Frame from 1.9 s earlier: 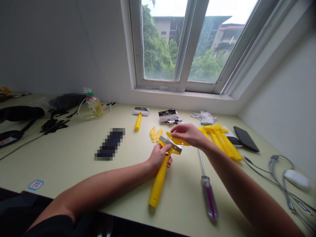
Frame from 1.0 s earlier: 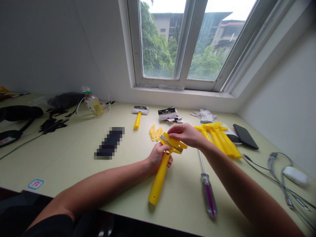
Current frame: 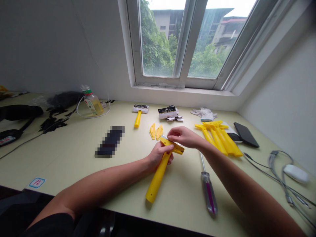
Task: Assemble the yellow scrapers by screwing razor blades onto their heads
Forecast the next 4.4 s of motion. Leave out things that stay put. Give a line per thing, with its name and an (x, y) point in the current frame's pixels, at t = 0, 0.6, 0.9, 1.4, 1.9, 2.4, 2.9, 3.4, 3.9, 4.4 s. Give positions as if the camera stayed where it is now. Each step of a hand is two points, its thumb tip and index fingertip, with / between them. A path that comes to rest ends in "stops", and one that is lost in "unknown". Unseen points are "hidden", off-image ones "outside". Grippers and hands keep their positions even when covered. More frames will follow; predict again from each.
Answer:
steel razor blade: hidden (174, 145) (176, 148) stops
left hand: (175, 146)/(173, 146) (176, 149)/(177, 149) (178, 151)/(180, 150) (177, 149)/(179, 150) (178, 148)/(173, 139) (177, 145)/(170, 136) (179, 149)/(171, 140) (180, 151)/(178, 149) (178, 149)/(176, 147) (178, 149)/(176, 147)
right hand: (169, 138)/(169, 140) (172, 140)/(173, 143) (173, 142)/(175, 144) (175, 142)/(176, 144) (176, 142)/(177, 144) (175, 141)/(176, 143) (177, 144)/(178, 145) (178, 144)/(179, 145) (175, 142)/(176, 143) (174, 145)/(180, 144)

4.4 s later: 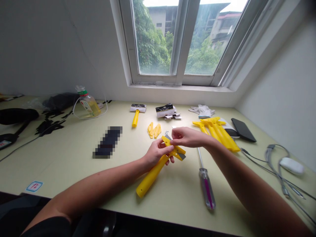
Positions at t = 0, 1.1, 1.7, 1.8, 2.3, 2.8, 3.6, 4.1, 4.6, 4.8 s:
yellow scraper handle: (156, 170) (156, 170) (154, 168) (155, 168) (155, 168) (155, 167) (152, 160) (153, 163) stops
yellow blade cover plate: (174, 146) (174, 150) (171, 146) (171, 147) (171, 145) (169, 142) (158, 134) stops
steel razor blade: (175, 147) (176, 146) (174, 143) (174, 143) (174, 141) (170, 136) (158, 130) stops
left hand: (175, 147)/(173, 145) (174, 146)/(174, 146) (170, 143)/(170, 142) (171, 143)/(170, 143) (171, 142)/(169, 142) (171, 140)/(170, 142) (160, 134)/(159, 139) (161, 133)/(160, 139) stops
right hand: (172, 143)/(177, 142) (172, 147)/(181, 148) (175, 142)/(179, 144) (174, 141)/(176, 144) (174, 141)/(176, 144) (169, 144)/(176, 146) (170, 132)/(170, 133) (168, 137)/(170, 139) (165, 138)/(166, 140) (164, 138)/(167, 138)

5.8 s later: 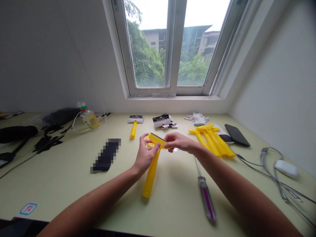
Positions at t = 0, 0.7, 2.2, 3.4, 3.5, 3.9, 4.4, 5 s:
yellow scraper handle: (153, 168) (148, 171) (149, 168) (149, 174) (150, 174) (147, 167) (149, 168) (150, 171)
yellow blade cover plate: (157, 142) (159, 140) (162, 148) (166, 153) (167, 152) (160, 146) (162, 148) (165, 151)
steel razor blade: (159, 138) (159, 136) (164, 144) (165, 147) (165, 146) (161, 142) (163, 144) (165, 148)
screwdriver with clear and purple handle: (202, 182) (202, 182) (202, 182) (202, 182) (202, 182) (202, 182) (209, 159) (194, 133)
left hand: (159, 143)/(152, 136) (160, 149)/(166, 144) (159, 148)/(158, 147) (162, 152)/(161, 153) (162, 152)/(161, 152) (157, 146)/(157, 145) (159, 147)/(158, 147) (161, 149)/(159, 151)
right hand: (164, 147)/(165, 145) (163, 144)/(166, 145) (179, 141)/(178, 142) (162, 149)/(166, 147) (163, 148)/(166, 147) (210, 177)/(188, 177) (212, 164)/(204, 159) (194, 130)/(196, 127)

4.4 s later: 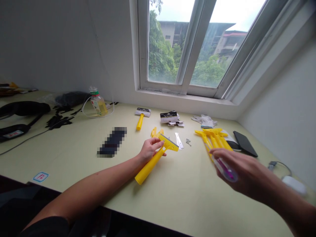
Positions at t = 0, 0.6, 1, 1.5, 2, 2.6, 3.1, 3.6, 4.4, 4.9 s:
yellow blade cover plate: (169, 144) (171, 147) (170, 147) (171, 148) (171, 148) (169, 147) (169, 147) (160, 135) stops
steel razor blade: (170, 140) (172, 144) (171, 144) (172, 144) (172, 145) (170, 143) (170, 143) (160, 131) stops
screwdriver with clear and purple handle: (217, 162) (207, 134) (207, 135) (207, 135) (205, 130) (198, 133) (199, 134) (197, 127) (199, 127) (196, 127)
left hand: (166, 142)/(164, 142) (168, 145)/(164, 146) (168, 145)/(164, 147) (168, 145)/(165, 147) (168, 146)/(165, 147) (167, 145)/(163, 147) (166, 143)/(162, 144) (160, 134)/(156, 136) (159, 135)/(155, 135) (157, 133)/(153, 134)
right hand: (220, 168)/(212, 161) (209, 131)/(211, 128) (208, 132)/(211, 129) (207, 132)/(211, 129) (206, 124)/(205, 125) (210, 139)/(219, 115) (215, 132)/(216, 119) (214, 125)/(215, 109) (212, 128)/(218, 111) (209, 126)/(215, 110)

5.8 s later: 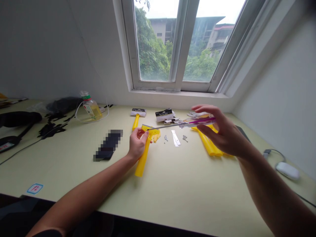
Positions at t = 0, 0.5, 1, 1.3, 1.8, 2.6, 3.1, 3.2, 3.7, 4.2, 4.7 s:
yellow scraper handle: (144, 153) (144, 150) (147, 149) (149, 150) (150, 151) (154, 163) (154, 166) (154, 166) (153, 169) (153, 163) (156, 154)
yellow blade cover plate: (151, 131) (148, 128) (151, 128) (156, 128) (156, 130) (168, 141) (168, 142) (168, 142) (168, 147) (169, 144) (169, 143)
steel razor blade: (151, 127) (148, 124) (152, 125) (157, 125) (158, 126) (168, 134) (169, 136) (169, 136) (170, 143) (172, 142) (171, 140)
screwdriver with clear and purple handle: (183, 124) (213, 114) (197, 132) (196, 141) stops
left hand: (151, 131)/(146, 133) (147, 128)/(144, 129) (150, 135)/(149, 130) (154, 136)/(154, 130) (157, 138)/(148, 134) (167, 150)/(163, 137) (167, 153)/(166, 138) (167, 153)/(165, 138) (164, 143)/(164, 143) (163, 142)/(160, 133) (164, 151)/(166, 137)
right hand: (197, 126)/(197, 113) (226, 114)/(234, 105) (201, 136)/(198, 132) (199, 149)/(197, 143) (167, 143)/(166, 145) (168, 138)/(168, 139) (167, 137)/(169, 136) (167, 137)/(169, 133) (163, 141)/(164, 139) (165, 140)/(165, 140) (167, 132)/(166, 137)

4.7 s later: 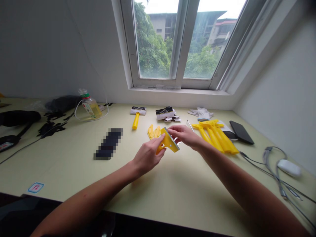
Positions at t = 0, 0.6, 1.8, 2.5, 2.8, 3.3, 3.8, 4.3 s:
yellow scraper handle: (157, 152) (150, 156) (150, 158) stops
yellow blade cover plate: (169, 141) (159, 133) (161, 135) (162, 136) stops
steel razor blade: (172, 138) (160, 128) (162, 130) (164, 132) stops
left hand: (165, 149)/(167, 135) (164, 143)/(161, 142) (165, 147)/(164, 143) (165, 148)/(165, 144) (166, 148)/(166, 145) (166, 149)/(167, 144) (165, 150)/(167, 145) (166, 152)/(168, 148)
right hand: (168, 130)/(166, 135) (189, 139)/(191, 140) (184, 140)/(181, 140) (187, 136)/(184, 138) (182, 138)/(180, 139) (175, 135)/(175, 135) (170, 139)/(170, 141) (169, 142)/(169, 138)

